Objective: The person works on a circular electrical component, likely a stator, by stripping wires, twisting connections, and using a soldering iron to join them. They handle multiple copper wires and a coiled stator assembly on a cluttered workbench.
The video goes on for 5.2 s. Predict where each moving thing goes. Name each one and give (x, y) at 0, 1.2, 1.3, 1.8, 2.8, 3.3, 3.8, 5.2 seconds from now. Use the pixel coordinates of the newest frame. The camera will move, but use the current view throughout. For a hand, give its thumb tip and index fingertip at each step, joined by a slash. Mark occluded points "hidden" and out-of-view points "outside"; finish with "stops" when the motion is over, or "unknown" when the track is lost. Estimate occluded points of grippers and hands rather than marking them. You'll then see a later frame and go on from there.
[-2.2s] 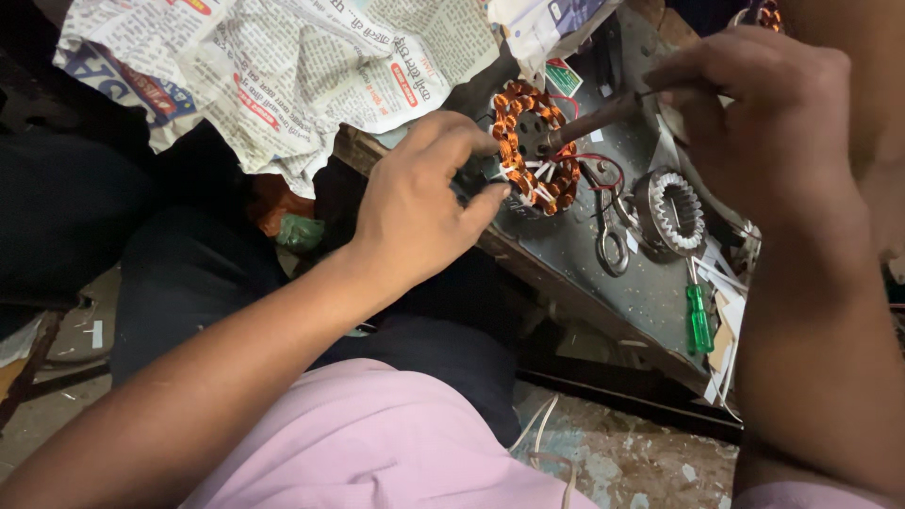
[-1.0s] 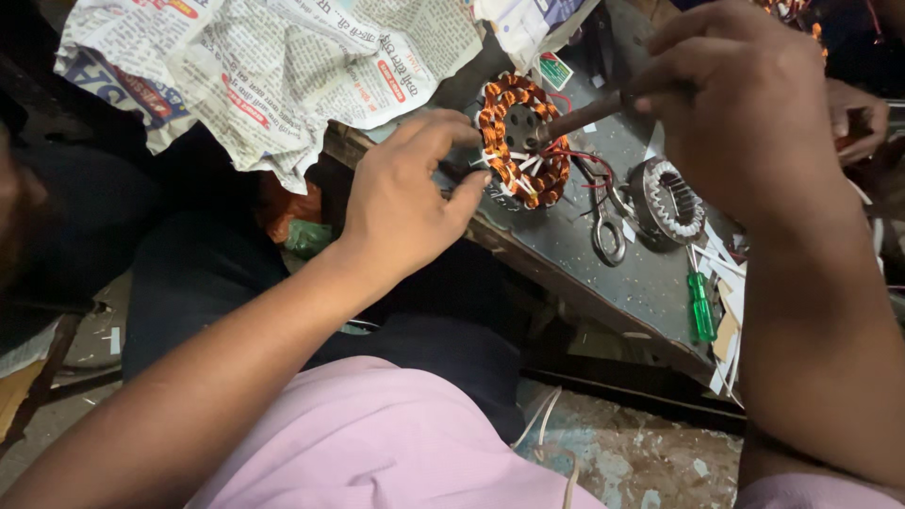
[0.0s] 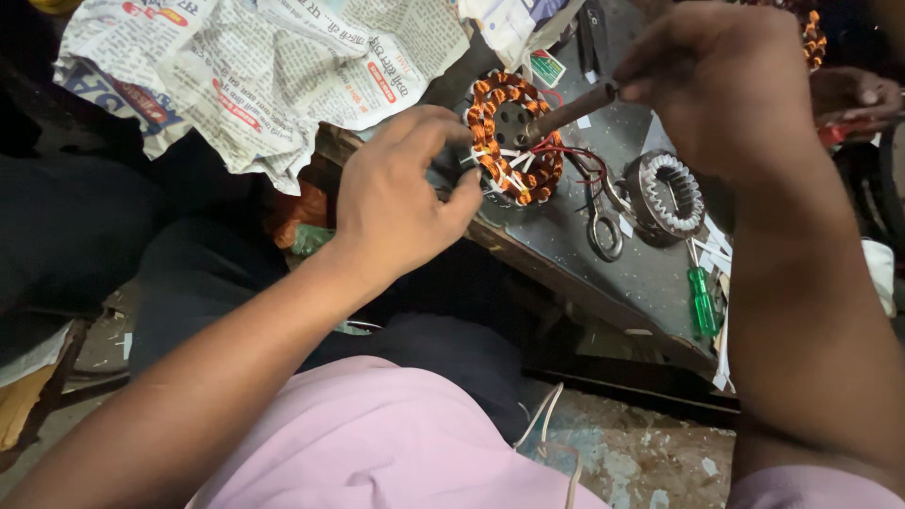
left hand: (478, 172)/(468, 135) (488, 163)/(481, 149) (487, 164)/(481, 151) (489, 164)/(477, 160) (501, 175)/(481, 151) (500, 166)/(492, 151) (486, 178)/(468, 152) (483, 186)/(463, 180)
right hand: (630, 88)/(626, 72) (586, 131)/(565, 115) (589, 125)/(567, 112) (579, 123)/(564, 118) (558, 126)/(555, 109) (546, 115)/(550, 95) (543, 116)/(561, 64) (551, 111)/(563, 94)

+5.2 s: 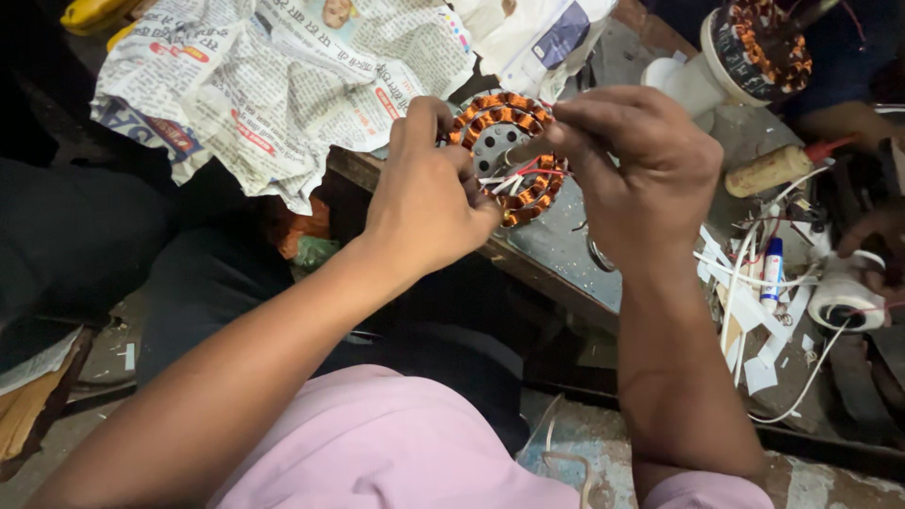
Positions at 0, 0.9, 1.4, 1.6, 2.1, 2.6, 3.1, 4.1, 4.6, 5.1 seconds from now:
left hand: (485, 197)/(465, 192) (498, 210)/(504, 192) (520, 237)/(528, 219) (520, 244)/(527, 226) (514, 282)/(537, 257) (501, 289)/(516, 267) (519, 307)/(525, 284) (511, 259)/(514, 238) (505, 248)/(509, 232) (509, 249)/(513, 235)
right hand: (550, 126)/(561, 111) (571, 216)/(587, 192) (595, 252)/(609, 231) (625, 243)/(633, 223) (555, 285)/(581, 280) (615, 194)/(624, 182) (544, 164)/(555, 155) (534, 247)/(544, 228) (545, 245)/(553, 237) (547, 237)/(535, 224)

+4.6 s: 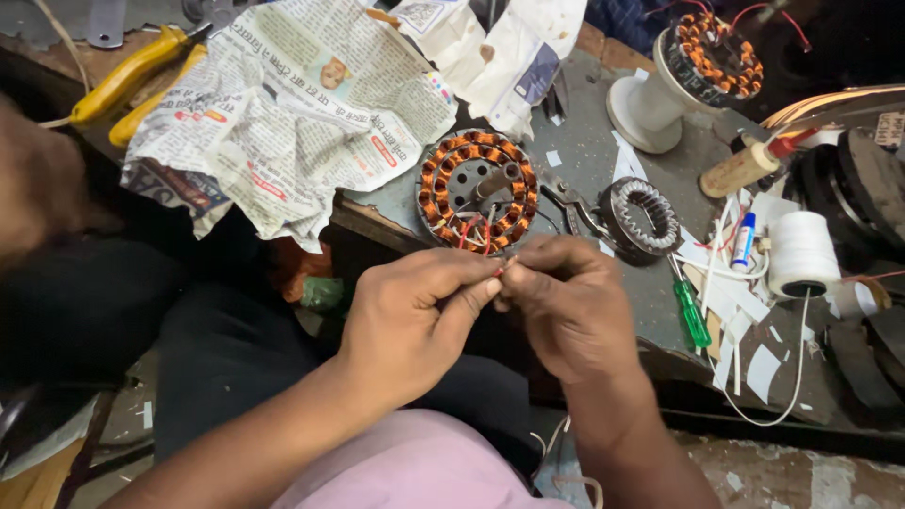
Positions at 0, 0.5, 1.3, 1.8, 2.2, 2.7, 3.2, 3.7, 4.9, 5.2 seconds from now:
left hand: (486, 281)/(489, 265) (491, 280)/(494, 267) (479, 291)/(482, 280) (477, 292)/(483, 278) (485, 294)/(488, 278) (483, 291)/(484, 282) (479, 294)/(483, 281) (484, 298)/(485, 285) (517, 283)/(514, 271) (507, 291)/(508, 272)
right hand: (527, 273)/(533, 264) (530, 263)/(519, 251) (504, 287)/(507, 262) (501, 292)/(511, 273) (504, 291)/(516, 274) (519, 285)/(532, 263) (522, 280)/(511, 281) (517, 296)/(527, 278) (556, 300)/(556, 294) (545, 290)/(540, 281)

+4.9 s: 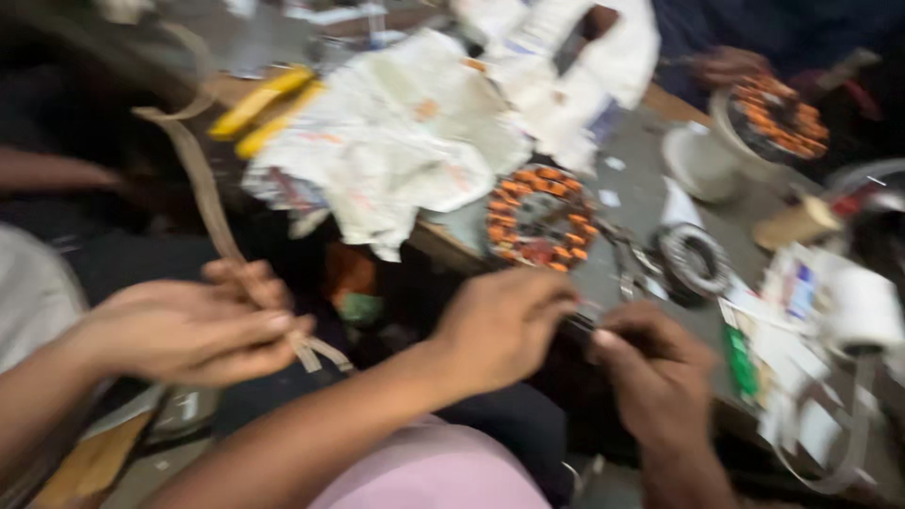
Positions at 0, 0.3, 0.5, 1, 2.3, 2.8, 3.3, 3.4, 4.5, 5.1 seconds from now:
left hand: (573, 312)/(571, 299) (565, 317)/(567, 299) (560, 313)/(564, 294) (565, 317)/(574, 292) (532, 321)/(543, 306) (545, 324)/(551, 309) (542, 328)/(549, 313) (543, 329)/(550, 317) (525, 358)/(538, 345) (522, 360)/(527, 348)
right hand: (606, 334)/(606, 329) (596, 323)/(592, 314) (594, 321)/(585, 307) (604, 316)/(589, 309) (552, 325)/(564, 317) (569, 326)/(580, 319) (562, 339)/(587, 318) (564, 333)/(579, 321) (525, 273)/(535, 248) (527, 246)/(531, 239)

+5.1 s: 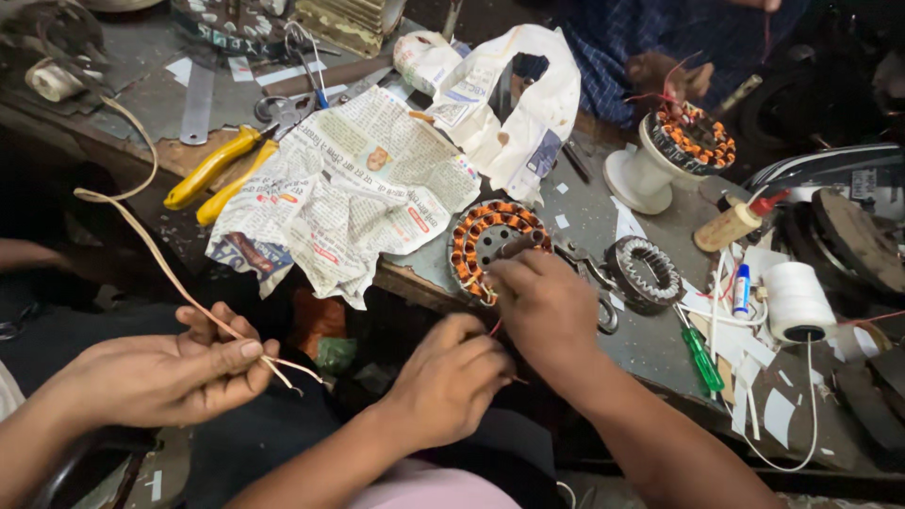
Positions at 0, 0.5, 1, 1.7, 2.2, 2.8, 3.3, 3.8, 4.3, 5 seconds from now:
left hand: (500, 387)/(504, 376) (491, 300)/(488, 289) (504, 280)/(503, 269) (515, 281)/(516, 268) (510, 278)/(511, 262) (513, 280)/(514, 266) (514, 280)/(515, 265) (512, 278)/(511, 267) (513, 275)/(512, 259) (508, 272)/(509, 256)
right hand: (491, 277)/(494, 270) (530, 297)/(536, 288) (526, 289)/(535, 280) (534, 268)/(540, 264) (544, 268)/(537, 261) (543, 275)/(539, 280) (538, 277)/(540, 265) (544, 282)/(537, 267) (543, 278)/(542, 256) (536, 280)/(544, 262)

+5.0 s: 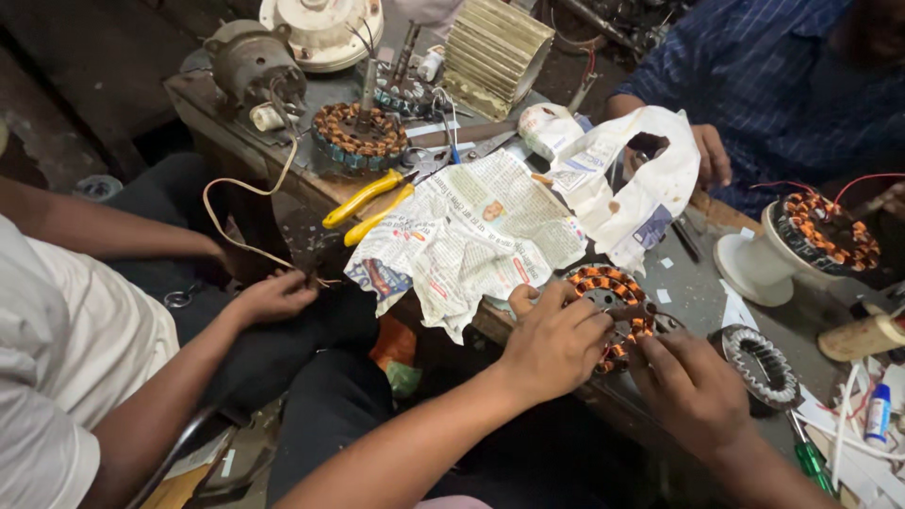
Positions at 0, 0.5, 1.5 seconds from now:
right hand: (632, 353)/(644, 336) (629, 344)/(634, 338) (624, 333)/(623, 344)

